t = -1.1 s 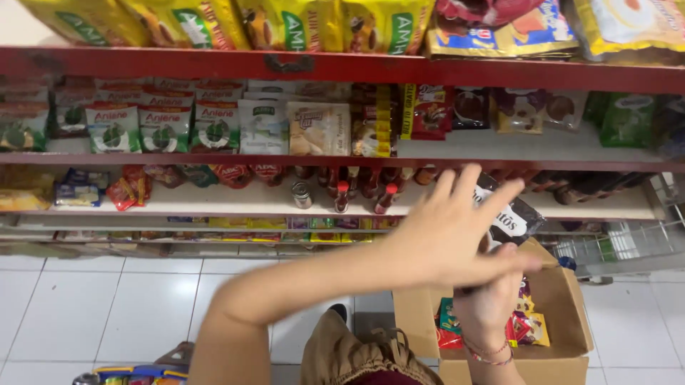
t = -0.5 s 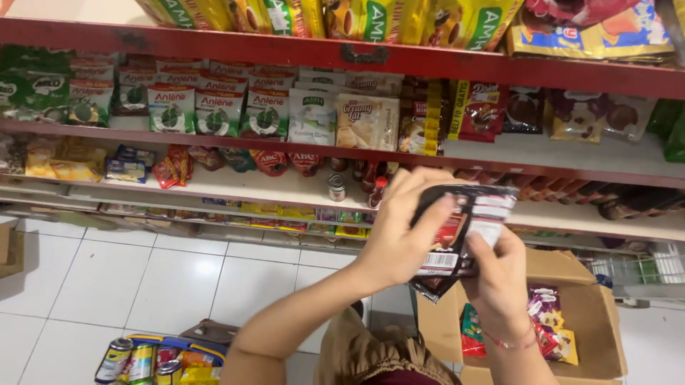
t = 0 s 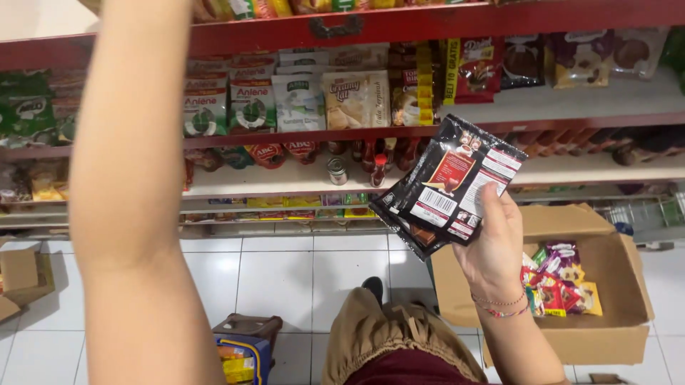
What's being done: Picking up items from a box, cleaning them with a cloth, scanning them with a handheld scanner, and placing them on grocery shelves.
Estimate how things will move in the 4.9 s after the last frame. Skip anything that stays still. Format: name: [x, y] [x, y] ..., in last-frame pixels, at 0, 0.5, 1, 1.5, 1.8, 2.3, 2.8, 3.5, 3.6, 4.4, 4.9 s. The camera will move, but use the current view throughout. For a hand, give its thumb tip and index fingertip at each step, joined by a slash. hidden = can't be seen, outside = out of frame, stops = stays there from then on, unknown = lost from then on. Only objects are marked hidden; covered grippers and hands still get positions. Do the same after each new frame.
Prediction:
black Chocolatos sachet: [460, 180] [470, 175] [470, 171] [447, 199] [450, 203] [462, 189] [425, 160] [511, 204] [496, 205] [458, 199] [465, 166]
black Chocolatos sachet: [412, 222] [412, 216] [401, 194] [394, 229] [397, 232] [460, 220] [525, 208] [530, 151] [548, 126] [510, 93] [509, 90]
black handheld barcode scanner: hidden hidden [407, 280] hidden hidden hidden outside hidden hidden hidden hidden
right hand: [492, 181]/[468, 172] [506, 185]/[482, 167] [501, 184]/[473, 171] [478, 206]/[452, 194] [482, 211]/[455, 198] [491, 212]/[468, 188] [559, 204]/[583, 175] [541, 171]/[527, 162] [550, 142]/[546, 126] [516, 101]/[522, 67] [514, 97]/[523, 62]

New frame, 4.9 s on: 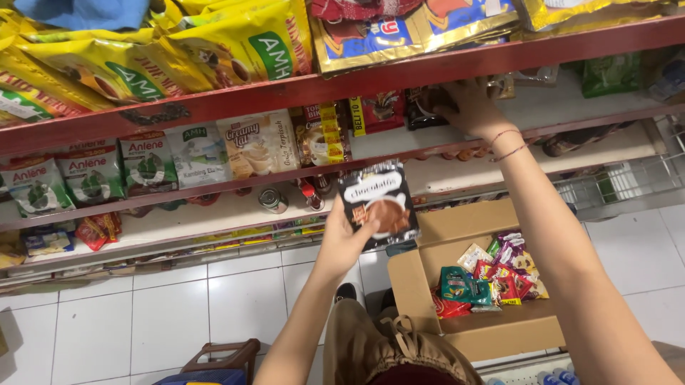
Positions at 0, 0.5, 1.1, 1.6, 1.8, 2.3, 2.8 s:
black Chocolatos sachet: [379, 205] [433, 100] [435, 103] [447, 104] [445, 104] [451, 123] [451, 123]
left hand: [379, 223]/[367, 188] [426, 118]/[404, 71] [423, 125]/[417, 90] [431, 120]/[429, 91] [431, 121]/[429, 93] [435, 136]/[430, 100] [446, 300]/[452, 291]
right hand: [437, 113]/[439, 77] [446, 113]/[452, 101] [447, 116]/[457, 92] [451, 117]/[462, 83] [451, 117]/[462, 82] [497, 137]/[513, 127] [513, 317]/[516, 312]

